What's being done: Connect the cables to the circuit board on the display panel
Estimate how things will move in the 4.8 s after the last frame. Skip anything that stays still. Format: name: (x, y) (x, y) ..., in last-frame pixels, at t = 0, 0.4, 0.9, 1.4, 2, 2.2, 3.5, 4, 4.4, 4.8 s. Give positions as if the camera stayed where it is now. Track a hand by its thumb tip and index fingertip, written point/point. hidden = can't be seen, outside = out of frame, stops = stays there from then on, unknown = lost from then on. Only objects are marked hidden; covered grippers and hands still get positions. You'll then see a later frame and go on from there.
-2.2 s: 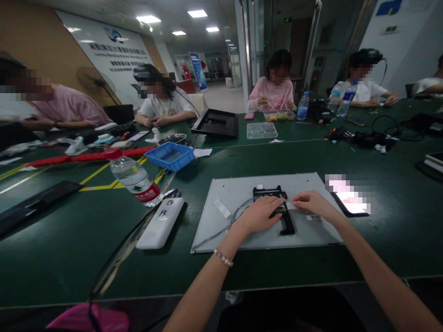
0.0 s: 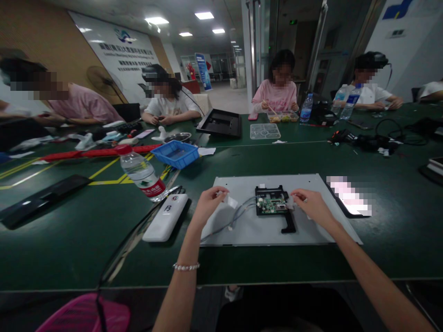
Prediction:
long white tape strip: (230, 201) (241, 214) (244, 215) (242, 215) (232, 201) (228, 197) stops
small white tape piece: (291, 203) (291, 203) (291, 203) (291, 205) (310, 199) stops
small white tape piece: (262, 185) (262, 185) (262, 185) (262, 185) (262, 185) (262, 185) (261, 185) (293, 184) stops
left hand: (226, 194)/(229, 194) (235, 202)/(237, 192) (243, 218)/(243, 207) (247, 221)/(242, 207) (236, 214)/(241, 212) (228, 209)/(232, 211) (230, 214)/(234, 212) (231, 211)/(234, 207) (254, 187)/(257, 178) (265, 206)/(263, 181)
right hand: (295, 197)/(290, 198) (297, 197)/(292, 196) (296, 199)/(291, 198) (293, 207)/(292, 207) (311, 195)/(310, 192) (307, 190)/(303, 187) (266, 183)/(262, 183) (297, 181)/(294, 177) (294, 186)/(293, 184) (296, 181)/(293, 181)

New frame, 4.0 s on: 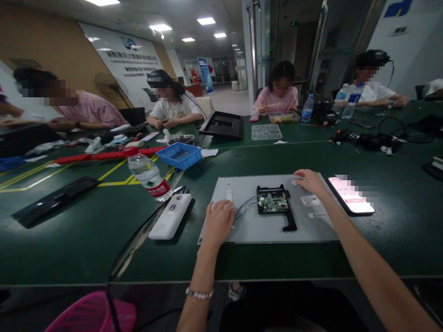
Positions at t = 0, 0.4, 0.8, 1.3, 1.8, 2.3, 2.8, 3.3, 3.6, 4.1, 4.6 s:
small white tape piece: (294, 183) (295, 184) (296, 181) (279, 186) hidden hidden hidden hidden hidden hidden (297, 184)
left hand: (232, 209)/(236, 206) (255, 185)/(257, 177) (266, 204)/(264, 180) (263, 213)/(264, 183) stops
right hand: (298, 180)/(295, 176) (295, 185)/(294, 183) (297, 179)/(294, 180) (279, 185)/(275, 185) (278, 189)/(274, 189) (278, 189)/(274, 190) (277, 184)/(275, 183) (276, 187)/(273, 187) (275, 186)/(274, 188) (279, 185)/(275, 186) (300, 181)/(297, 184)

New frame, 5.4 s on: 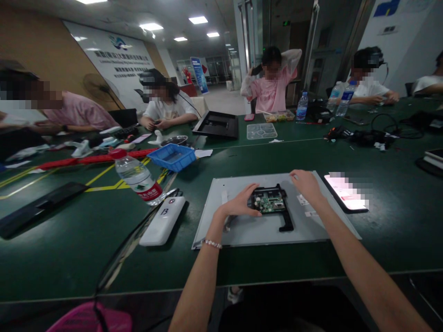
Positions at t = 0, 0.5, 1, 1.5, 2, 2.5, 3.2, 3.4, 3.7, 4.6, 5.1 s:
small white tape piece: (291, 177) hidden hidden hidden (290, 182) (290, 184) hidden hidden hidden (260, 185) (260, 185)
right hand: (292, 177)/(289, 177) (263, 186)/(262, 189) (264, 189)/(259, 189) (262, 191)/(260, 191) (291, 181)/(288, 182) (292, 186)/(291, 184) (264, 188)/(262, 190) (264, 189)/(261, 190) (262, 187)/(260, 189) (307, 197)/(305, 192) (300, 200)/(297, 199)

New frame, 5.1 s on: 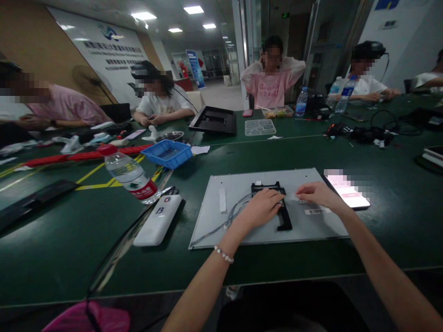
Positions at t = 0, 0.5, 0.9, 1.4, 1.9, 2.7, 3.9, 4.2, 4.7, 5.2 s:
long white tape strip: (222, 200) (222, 200) (222, 200) (222, 200) (222, 200) (227, 198) (236, 211) stops
small white tape piece: (299, 196) (288, 201) stops
left hand: (280, 205)/(286, 198) (281, 208)/(290, 204) (283, 210)/(287, 209) (283, 207)/(289, 201) (230, 180)/(233, 176) (221, 186)/(223, 186) (235, 211)/(237, 205) (230, 203)/(233, 202) (228, 200)/(227, 200) (227, 191)/(224, 196)
right hand: (299, 198)/(296, 197) (291, 202)/(288, 201) (291, 203)/(287, 203) (292, 200)/(289, 200) (296, 191)/(293, 191) (294, 192)/(291, 193) (242, 233)/(238, 223) (243, 240)/(240, 230) (247, 235)/(243, 235) (253, 220)/(244, 213)

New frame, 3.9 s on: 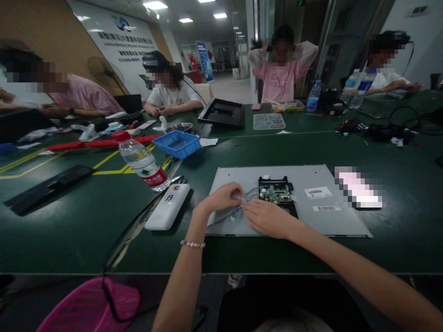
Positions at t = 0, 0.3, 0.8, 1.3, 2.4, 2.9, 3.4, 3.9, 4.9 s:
long white tape strip: (243, 200) (242, 201) (243, 202) (242, 200) (228, 191) stops
small white tape piece: (293, 197) (293, 197) (293, 197) (293, 197) (293, 197) (294, 197) (294, 196) (317, 187) (311, 191)
small white tape piece: (265, 177) (265, 177) (265, 177) (265, 177) (265, 177) (265, 177) (265, 177) (265, 177) (291, 164)
left hand: (241, 201)/(243, 196) (237, 194)/(239, 193) (234, 190)/(234, 191) (233, 182)/(230, 187) (223, 172)/(222, 178) (225, 175)/(224, 179) (228, 177)/(227, 182) stops
right hand: (248, 223)/(244, 214) (248, 230)/(245, 220) (253, 225)/(249, 225) (259, 211)/(250, 203) (235, 195)/(235, 197) (261, 196)/(256, 192) (297, 200)/(294, 192) (313, 189)/(311, 184) (294, 168)/(290, 168)

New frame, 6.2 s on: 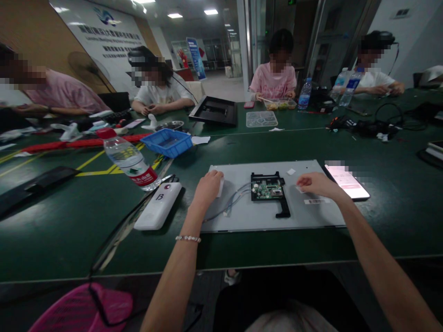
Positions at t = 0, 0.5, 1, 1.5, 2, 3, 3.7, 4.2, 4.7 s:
small white tape piece: (291, 172) (291, 172) (291, 172) (291, 172) (289, 172) (267, 167) (257, 172) stops
left hand: (218, 180)/(223, 178) (222, 177)/(223, 166) (262, 197)/(259, 167) (257, 205)/(255, 172) stops
right hand: (303, 189)/(298, 187) (306, 180)/(302, 178) (300, 176)/(296, 170) (294, 182)/(296, 167) (290, 174)/(290, 174) (270, 168)/(267, 169) (260, 175)/(257, 176) (261, 177)/(256, 174) (297, 175)/(293, 170)

